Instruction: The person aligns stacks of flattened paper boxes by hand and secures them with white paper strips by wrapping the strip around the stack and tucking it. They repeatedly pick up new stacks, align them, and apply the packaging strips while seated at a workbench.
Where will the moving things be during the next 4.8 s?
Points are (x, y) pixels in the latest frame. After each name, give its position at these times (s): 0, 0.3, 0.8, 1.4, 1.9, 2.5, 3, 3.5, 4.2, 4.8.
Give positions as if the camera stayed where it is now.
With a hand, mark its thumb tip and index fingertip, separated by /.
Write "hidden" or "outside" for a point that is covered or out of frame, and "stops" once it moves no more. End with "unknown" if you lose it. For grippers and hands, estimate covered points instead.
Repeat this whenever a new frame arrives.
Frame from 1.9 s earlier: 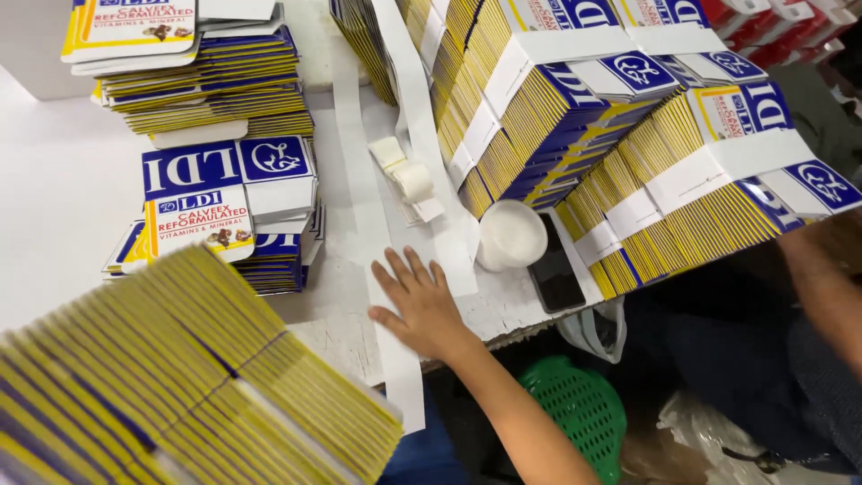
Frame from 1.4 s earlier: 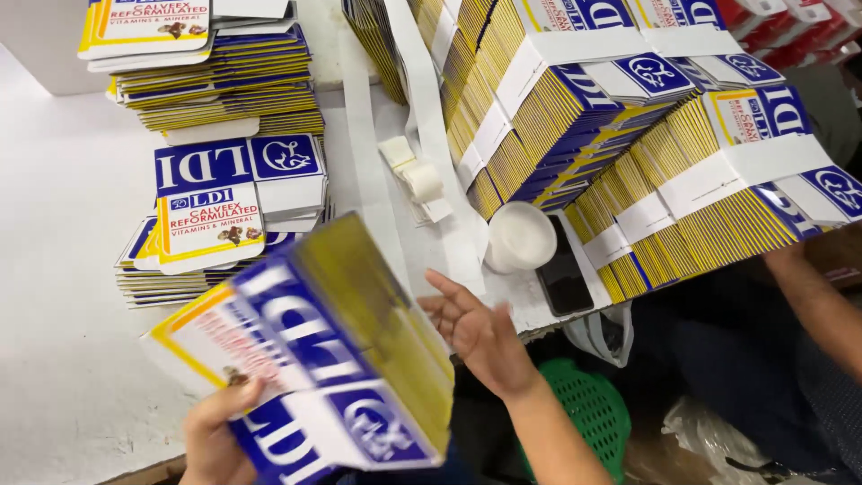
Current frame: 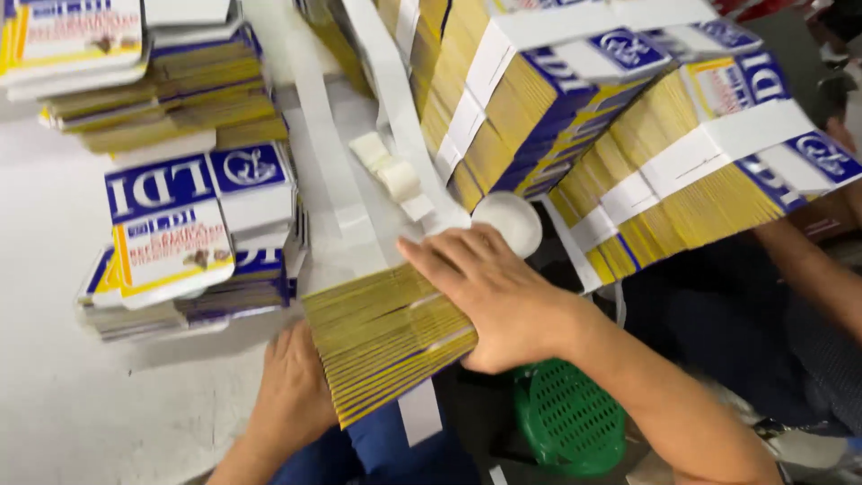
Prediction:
stack of flattened blue and yellow boxes: (393, 337) (397, 330) (386, 327) (398, 317) (406, 305) (394, 321) (417, 304) (409, 349) (414, 319) (415, 320)
left hand: (359, 378)/(322, 324) (362, 375)/(327, 317) (341, 355)/(249, 274) (403, 358)/(335, 270) (395, 360)/(362, 285) (354, 351)/(288, 208) (368, 355)/(381, 235) (344, 409)/(312, 285) (368, 377)/(324, 307) (364, 368)/(335, 306)
right hand: (464, 353)/(402, 243) (457, 352)/(420, 260) (470, 307)/(448, 281) (434, 352)/(435, 308) (435, 339)/(435, 297) (446, 354)/(440, 314) (450, 357)/(443, 307) (469, 330)/(471, 248) (455, 360)/(437, 225) (488, 348)/(455, 229)

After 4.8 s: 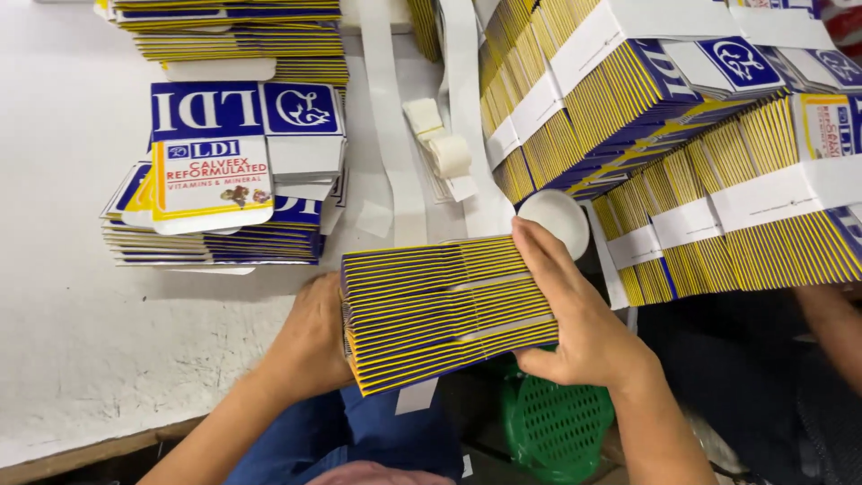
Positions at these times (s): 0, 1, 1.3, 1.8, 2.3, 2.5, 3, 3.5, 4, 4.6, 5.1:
stack of flattened blue and yellow boxes: (451, 310) (455, 279) (453, 269) (435, 274) (431, 266) stops
white paper strip: (403, 182) (403, 182) (403, 182) (403, 182) (403, 182) (403, 182) (403, 182) (403, 182) (403, 182) (439, 388) (467, 344)
left hand: (385, 347)/(367, 278) (393, 350)/(366, 277) (411, 367)/(405, 292) (405, 369)/(409, 315) (399, 360)/(382, 310) (400, 355)/(378, 311) (398, 345)/(340, 270) (399, 340)/(433, 203) stops
right hand: (524, 355)/(519, 224) (507, 307)/(510, 210) (509, 225)/(483, 193) (470, 223)/(469, 225) (465, 220)/(461, 226) (468, 220)/(467, 229) (459, 215)/(463, 222) (454, 217)/(452, 216) (501, 328)/(507, 319) (464, 394)/(451, 382) (488, 344)/(475, 322)

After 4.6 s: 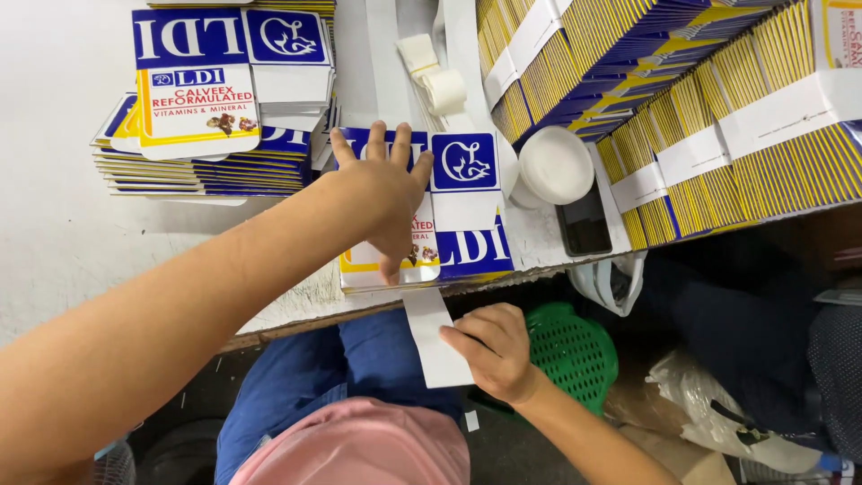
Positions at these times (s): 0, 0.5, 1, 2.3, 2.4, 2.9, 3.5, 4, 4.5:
white paper strip: (434, 337) (461, 288) (440, 237) (431, 227) (432, 227) (435, 219) (424, 105) (427, 204) (423, 216)
left hand: (390, 289)/(426, 151) (388, 290)/(426, 152) (428, 281)/(421, 159) (440, 258)/(408, 151) (441, 259)/(409, 152) (441, 254)/(408, 148) (440, 257)/(406, 150) (428, 266)/(428, 220) (422, 286)/(428, 273)
right hand: (458, 341)/(444, 328) (481, 287)/(466, 262) (440, 229)/(464, 228) (395, 102)/(402, 86) (395, 97)/(401, 93) (397, 82)/(408, 84) (430, 34)/(430, 63) (476, 274)/(441, 239) (366, 159)/(391, 135)

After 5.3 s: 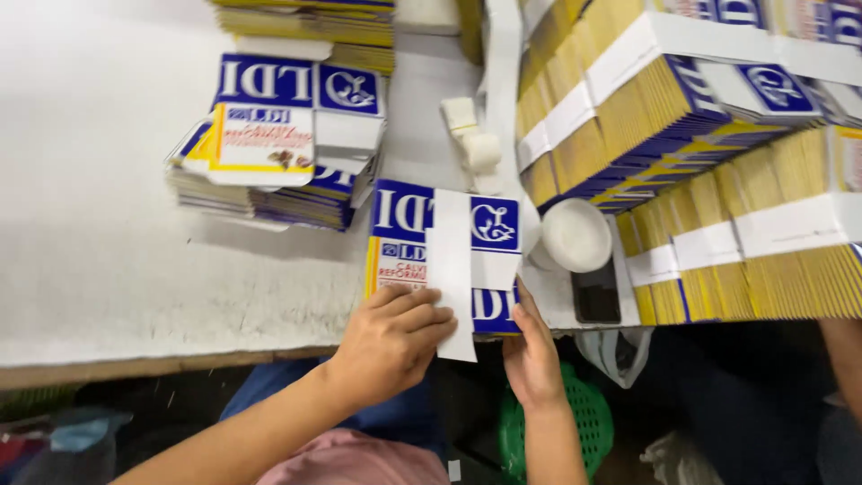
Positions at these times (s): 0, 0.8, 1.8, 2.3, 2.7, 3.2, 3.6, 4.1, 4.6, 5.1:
stack of flattened blue and yellow boxes: (447, 260) (435, 291) (24, 292) (44, 259) (29, 259) (50, 246) (57, 244) (59, 239) (54, 239) (39, 244)
white paper strip: (451, 263) (442, 292) (11, 291) (33, 254) (49, 257) (49, 242) (59, 241) (59, 235) (57, 235) (42, 238)
curled roll of label backing paper: (474, 141) (474, 141) (474, 141) (474, 141) (474, 141) (469, 147) (472, 117) (465, 107) (465, 117) (465, 126)
left hand: (432, 348)/(451, 330) (418, 386)/(440, 363) (67, 379)/(77, 348) (82, 345)/(97, 319) (120, 353)/(101, 314) (110, 317)/(99, 320) (113, 318)/(102, 319) (110, 312)/(103, 312) (113, 313)/(102, 311) (106, 315)/(94, 313)
right hand: (525, 309)/(510, 277) (508, 346)/(501, 314) (181, 260)/(166, 223) (202, 238)/(186, 214) (349, 294)/(334, 281) (468, 172)/(502, 141) (473, 147)/(475, 140) (457, 175)/(459, 150) (456, 192)/(458, 166) (459, 182)/(463, 165)

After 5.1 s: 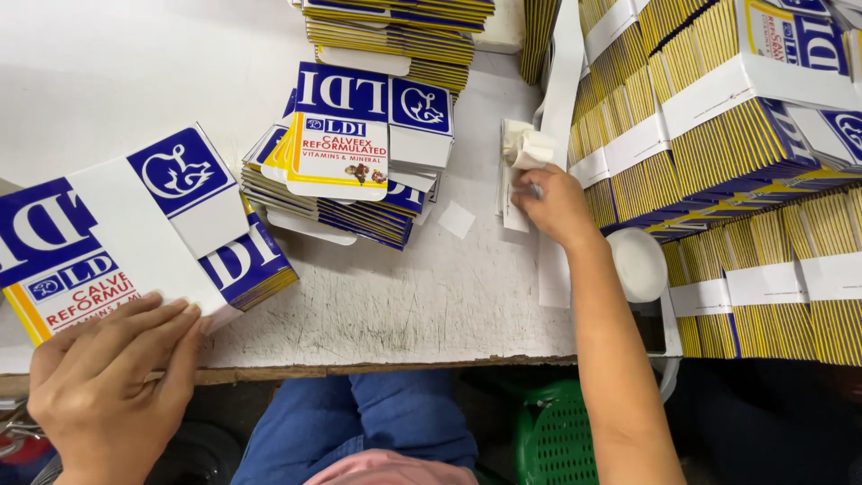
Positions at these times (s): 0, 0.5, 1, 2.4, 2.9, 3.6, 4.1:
stack of flattened blue and yellow boxes: (139, 245) (140, 244) (143, 243) (139, 263) (138, 269) (146, 265) (147, 266)
white paper strip: (141, 240) (146, 240) (137, 238) (147, 256) (147, 262) (156, 260) (156, 259)
curled roll of label backing paper: (529, 147) (533, 150) (534, 144) (521, 200) stops
small white sticker label: hidden hidden hidden (330, 374) (251, 359) (242, 332) (238, 331)
left hand: (193, 319)/(184, 318) (194, 319)/(190, 316) (187, 319)/(181, 314) (198, 335)/(200, 322) (197, 345)/(194, 314) (203, 345)/(180, 309) (194, 348)/(203, 320)
right hand: (515, 200)/(520, 183) (517, 202)/(523, 188) (519, 200)/(529, 176) (353, 365)/(354, 369) (292, 367)/(291, 349) (268, 352)/(272, 353) (261, 337)/(263, 336)

